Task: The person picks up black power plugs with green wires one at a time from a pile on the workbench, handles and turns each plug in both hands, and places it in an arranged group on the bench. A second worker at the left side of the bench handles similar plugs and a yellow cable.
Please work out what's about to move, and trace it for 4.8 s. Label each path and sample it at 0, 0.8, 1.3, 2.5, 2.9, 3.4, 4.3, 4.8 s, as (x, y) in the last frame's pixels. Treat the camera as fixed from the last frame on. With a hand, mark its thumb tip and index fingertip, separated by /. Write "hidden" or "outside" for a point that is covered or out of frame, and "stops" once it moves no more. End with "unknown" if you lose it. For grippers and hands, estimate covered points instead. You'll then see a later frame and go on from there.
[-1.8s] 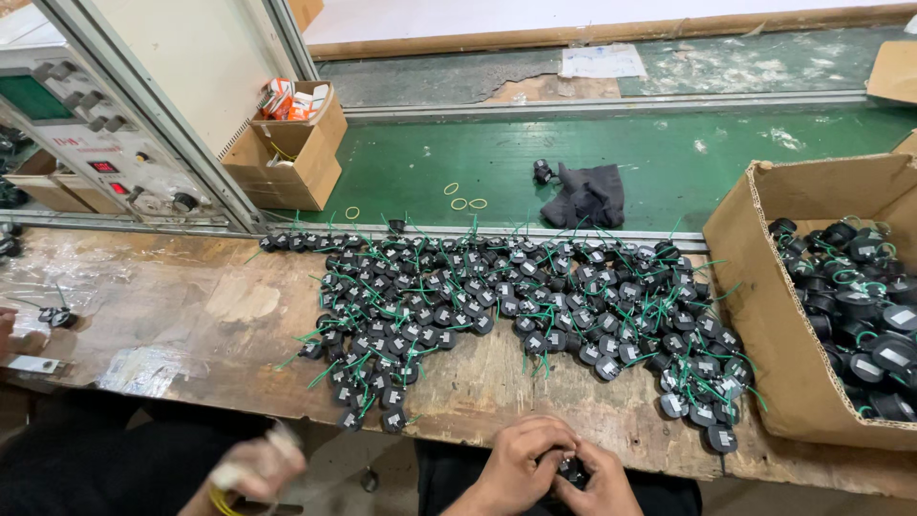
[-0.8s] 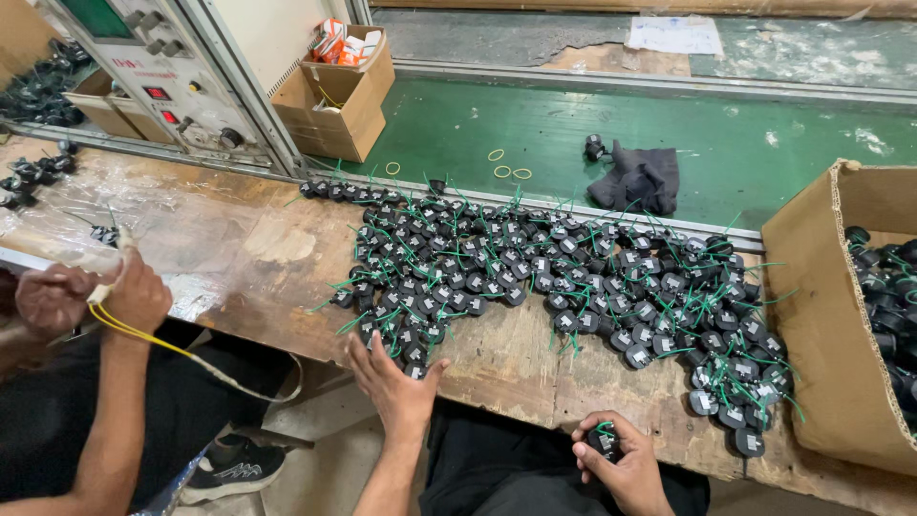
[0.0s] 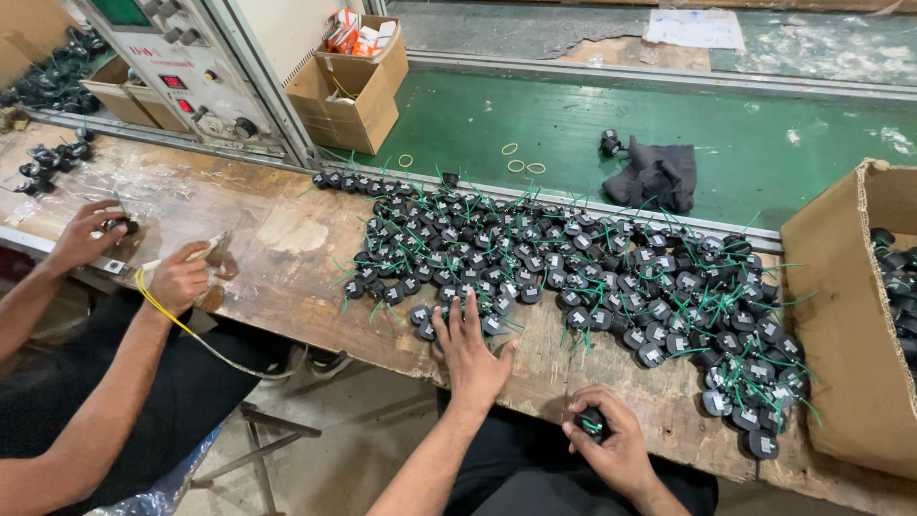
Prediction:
black plug with green wire: (589, 423) (604, 386) (589, 407) (586, 406) (592, 413) hidden hidden hidden
black plug with green wire: hidden hidden (508, 390) (480, 384) (515, 402) (564, 425) (583, 417) (576, 422)
left hand: (515, 345)/(470, 291) (559, 365)/(533, 310) (498, 367)/(471, 335) (483, 363)/(489, 369) (589, 401)/(598, 391) (565, 422)/(548, 409) (483, 359)/(483, 344) (555, 386)/(560, 378)
right hand: (566, 426)/(574, 409) (584, 398)/(607, 351) (576, 403)/(567, 392) (569, 402)/(564, 394) (567, 411)/(574, 372) (544, 434)/(548, 410) (544, 422)/(563, 414) (537, 426)/(547, 383)

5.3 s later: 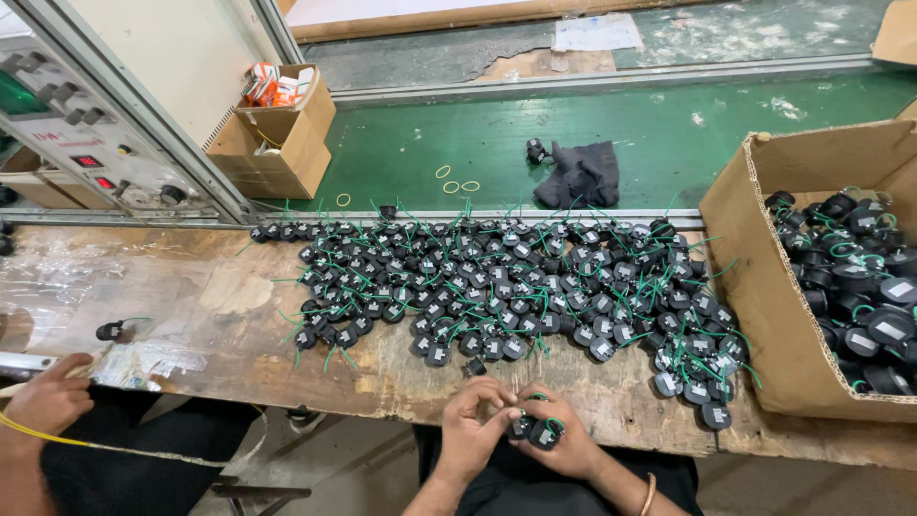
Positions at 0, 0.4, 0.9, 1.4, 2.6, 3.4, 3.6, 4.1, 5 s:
black plug with green wire: (545, 434) (577, 399) (580, 394) (580, 396) (580, 398) (574, 396) (567, 403) (567, 409) (896, 260)
black plug with green wire: (521, 426) (557, 389) (559, 382) (559, 384) (561, 380) (556, 372) (552, 380) (557, 384) hidden
black plug with green wire: (437, 354) (436, 360) (425, 357) (394, 360) (537, 399) (528, 378) (529, 384) (527, 384) hidden
black plug with green wire: hidden hidden hidden hidden hidden (494, 417) (523, 404) (528, 412) hidden
left hand: (514, 408)/(498, 403) (444, 367)/(426, 352) (426, 360)/(412, 345) (409, 350)/(398, 345) (443, 360)/(437, 356) (487, 402)/(489, 389) (525, 391)/(519, 378) (519, 413)/(506, 403) (456, 378)/(457, 367)
right hand: (514, 443)/(515, 412) (556, 409)/(542, 383) (565, 399)/(548, 372) (565, 402)/(549, 375) (552, 407)/(546, 373) (552, 406)/(544, 364) (539, 415)/(539, 371) (538, 424)/(542, 376) (852, 268)/(915, 215)

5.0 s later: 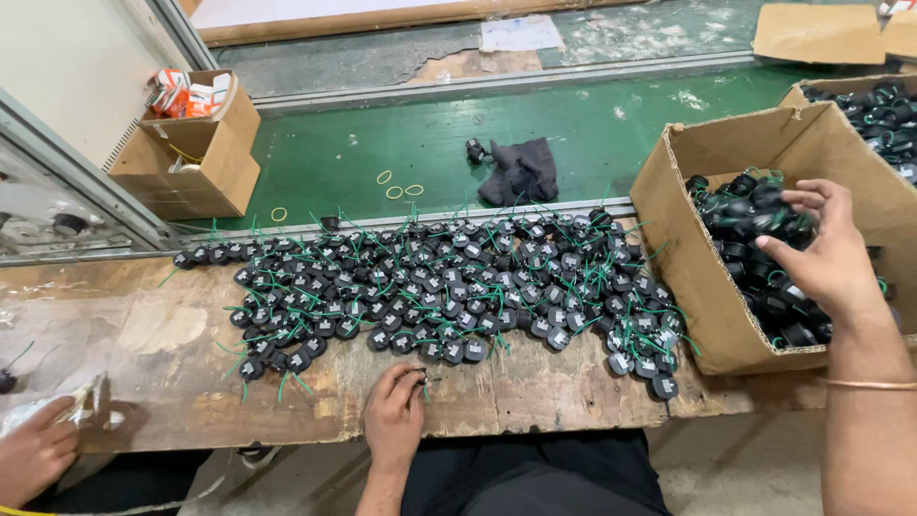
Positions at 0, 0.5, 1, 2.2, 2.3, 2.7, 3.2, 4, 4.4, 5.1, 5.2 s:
black plug with green wire: (420, 378) (475, 412) (520, 423) (533, 427) (532, 421) hidden hidden hidden hidden hidden hidden
black plug with green wire: hidden hidden hidden (374, 360) (407, 372) (520, 430) (524, 442) (527, 410) hidden hidden hidden
black plug with green wire: hidden hidden hidden hidden hidden hidden hidden (443, 408) (519, 431) (548, 443) (539, 453)
left hand: (420, 386)/(419, 375) (473, 400)/(471, 395) (511, 419)/(504, 414) (375, 351)/(376, 343) (400, 362)/(408, 353) (509, 410)/(511, 402) (423, 375)/(423, 378) (447, 386)/(443, 371) (507, 425)/(503, 415) (262, 349)/(225, 344) (287, 347)/(241, 335)
right hand: (762, 240)/(806, 189) (559, 418)/(554, 349) (510, 441)/(507, 406) (509, 430)/(501, 406) (503, 432)/(499, 388) (494, 442)/(488, 419) (504, 457)/(505, 437) (503, 439)/(499, 396) (500, 450)/(498, 413) (517, 464)/(533, 444) (509, 471)/(525, 450)

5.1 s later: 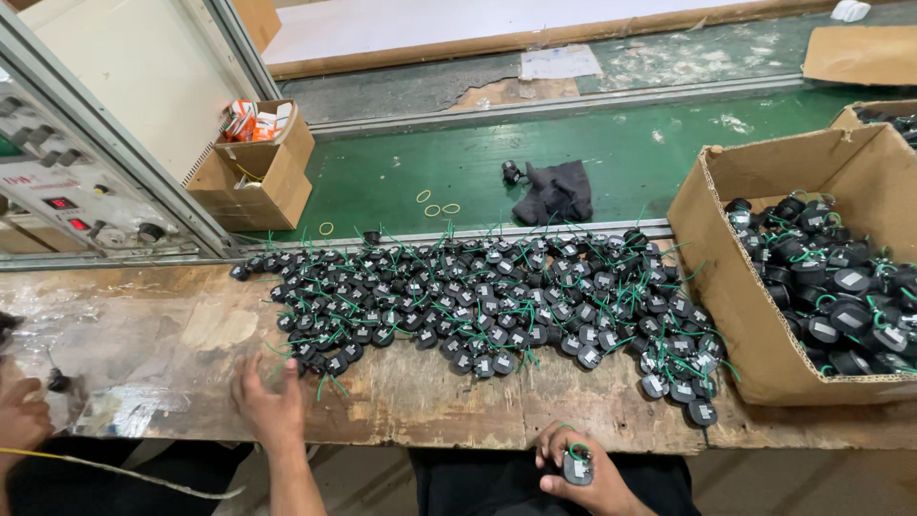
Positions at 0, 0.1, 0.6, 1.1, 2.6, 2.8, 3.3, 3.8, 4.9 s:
black plug with green wire: (577, 467) (568, 478) (575, 479) (573, 469) (571, 474) (580, 472) (585, 469) (586, 468) (605, 444)
black plug with green wire: hidden hidden (439, 372) (421, 377) (542, 465) (547, 460) (553, 459) (555, 459) (581, 424)
black plug with green wire: hidden hidden hidden (448, 390) (448, 390) (448, 390) (448, 390) (451, 388) (480, 420)
left hand: (303, 354)/(271, 348) (326, 354)/(285, 340) (453, 380)/(427, 353) (414, 412)/(414, 393) (541, 452)/(527, 447) (499, 436)/(493, 428) (444, 411)/(442, 378) (442, 402)/(436, 387) (469, 412)/(472, 403)
right hand: (544, 487)/(562, 468) (536, 493)/(553, 473) (541, 495)/(557, 477) (538, 483)/(555, 467) (536, 486)/(538, 452) (545, 485)/(545, 450) (548, 485)/(546, 450) (548, 484)/(548, 450) (583, 446)/(571, 412)

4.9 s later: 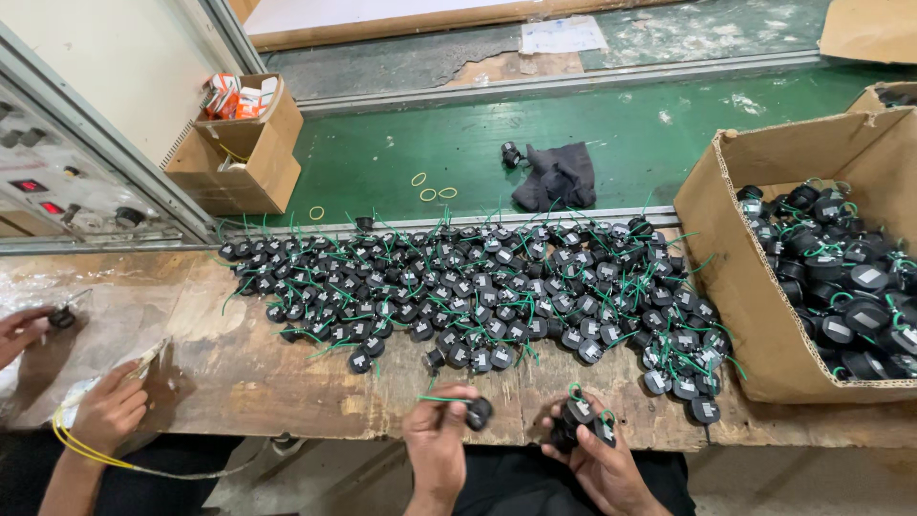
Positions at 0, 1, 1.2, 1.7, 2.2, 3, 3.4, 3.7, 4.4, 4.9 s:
black plug with green wire: (602, 433) (596, 456) (599, 452) (609, 438) (605, 438) (602, 438) (601, 440) (598, 439) (598, 441) (606, 442)
black plug with green wire: (577, 413) (573, 440) (575, 434) (585, 416) (582, 416) (580, 417) (580, 417) (578, 417) (577, 419) (586, 419)
black plug with green wire: (477, 414) (547, 463) (549, 460) (561, 444) stops
left hand: (466, 403)/(468, 394) (547, 447)/(525, 444) (487, 406)/(476, 407) (442, 387)/(423, 358) (432, 385)/(421, 370) (429, 384)/(423, 382) (433, 384)/(425, 385) (434, 386)/(427, 384) (437, 387)/(429, 385) (422, 383)/(418, 382)
right hand: (579, 435)/(568, 400) (562, 458)/(555, 424) (568, 455)/(559, 421) (583, 435)/(571, 406) (580, 437)/(569, 404) (578, 439)/(567, 405) stops

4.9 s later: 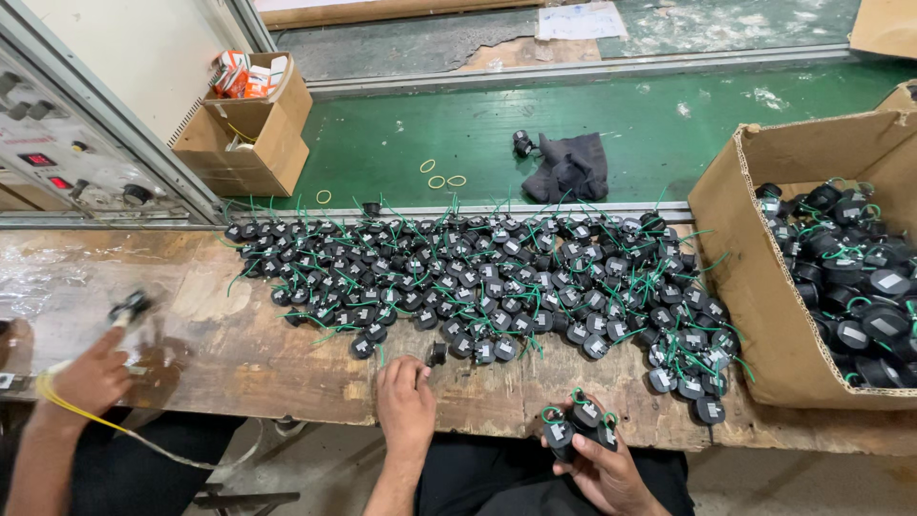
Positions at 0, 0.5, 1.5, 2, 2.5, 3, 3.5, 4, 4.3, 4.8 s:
black plug with green wire: (606, 437) (600, 438) (607, 447) (844, 336) hidden hidden hidden hidden hidden hidden
black plug with green wire: (557, 433) (556, 407) (564, 413) hidden hidden hidden hidden hidden hidden hidden
black plug with green wire: (436, 354) (546, 429) (552, 441) hidden hidden hidden hidden hidden hidden hidden
black plug with green wire: hidden hidden hidden hidden hidden (444, 359) (421, 358) (525, 429) (546, 429) (546, 436)
left hand: (424, 371)/(421, 369) (538, 407)/(524, 404) (513, 411)/(497, 401) (461, 364)/(449, 332) (477, 361)/(468, 322) (453, 352)/(445, 339) (432, 356)/(425, 338) (522, 404)/(516, 396) (534, 420)/(535, 412) (450, 390)/(444, 388)
right hand: (578, 438)/(570, 399) (569, 439)/(577, 391) (570, 451)/(586, 403) (814, 359)/(857, 329) (846, 286)/(852, 279) (571, 439)/(566, 426) (546, 460)/(539, 448) (525, 457)/(521, 396) (537, 446)/(534, 408) (538, 455)/(541, 413)

